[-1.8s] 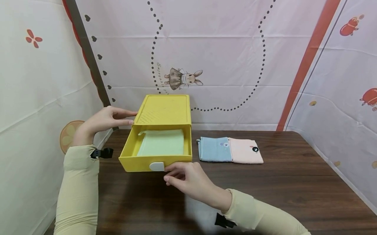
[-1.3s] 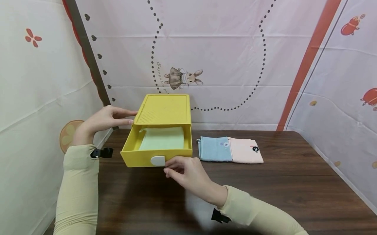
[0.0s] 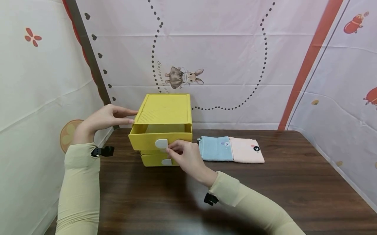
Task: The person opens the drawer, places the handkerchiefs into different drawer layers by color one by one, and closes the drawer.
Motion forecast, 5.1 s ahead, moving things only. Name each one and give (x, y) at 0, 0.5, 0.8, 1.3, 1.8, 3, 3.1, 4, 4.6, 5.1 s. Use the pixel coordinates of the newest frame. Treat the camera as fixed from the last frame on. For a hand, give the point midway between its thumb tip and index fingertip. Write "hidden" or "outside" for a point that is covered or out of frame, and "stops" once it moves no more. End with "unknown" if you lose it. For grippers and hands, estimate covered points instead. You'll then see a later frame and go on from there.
yellow drawer with white handle: (160, 140) (161, 137) (162, 135) stops
right hand: (163, 150) (163, 145) (164, 142) (164, 140) (164, 139) (168, 151) (168, 152) (166, 154) (165, 156) (165, 161)

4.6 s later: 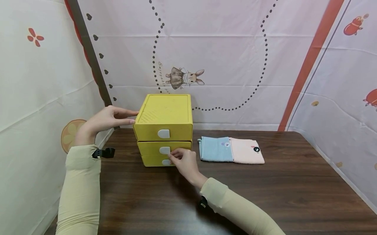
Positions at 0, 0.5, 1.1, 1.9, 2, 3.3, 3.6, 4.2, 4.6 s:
yellow drawer with white handle: (164, 149) (164, 152) (162, 156) (161, 161) (161, 162) (161, 168) stops
right hand: (165, 156) (165, 161) (164, 167) (163, 175) (163, 176) (162, 188) stops

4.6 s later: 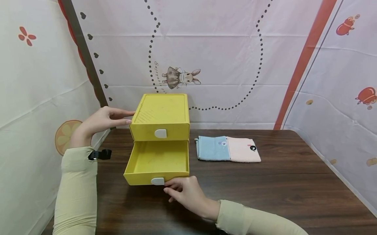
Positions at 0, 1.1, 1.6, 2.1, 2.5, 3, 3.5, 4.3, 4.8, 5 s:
right hand: (160, 190) (187, 188) (197, 177) (210, 169) (222, 160) (235, 150) (245, 146) (250, 145) (249, 147) (248, 148)

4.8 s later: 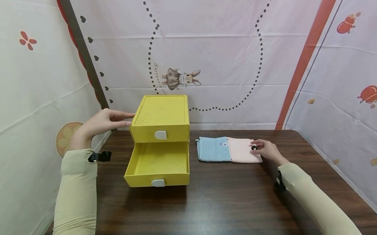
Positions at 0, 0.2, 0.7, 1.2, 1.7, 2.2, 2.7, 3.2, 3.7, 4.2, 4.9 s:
folded pink handkerchief: (244, 150) (244, 151) (244, 150) (245, 151) (246, 150) (247, 150) (248, 148) (249, 147) (248, 148) (243, 149) (234, 150)
right hand: (250, 147) (249, 148) (248, 148) (249, 148) (251, 147) (253, 145) (255, 142) (256, 141) (255, 142) (250, 142) (242, 142)

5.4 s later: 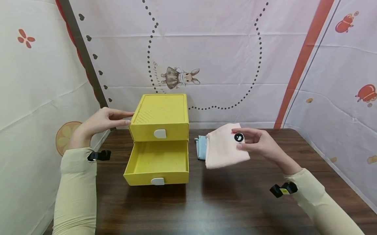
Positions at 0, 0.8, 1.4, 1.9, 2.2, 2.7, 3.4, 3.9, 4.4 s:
folded pink handkerchief: (226, 147) (210, 148) (196, 151) (190, 152) (186, 152) (183, 155) (177, 157) stops
right hand: (234, 139) (219, 139) (203, 140) (195, 141) (191, 142) (187, 145) (181, 149) (182, 151) (181, 152)

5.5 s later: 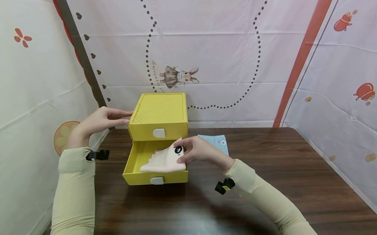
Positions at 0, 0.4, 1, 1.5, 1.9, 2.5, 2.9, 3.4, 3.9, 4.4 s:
folded pink handkerchief: (167, 159) (164, 158) (162, 159) (159, 158) stops

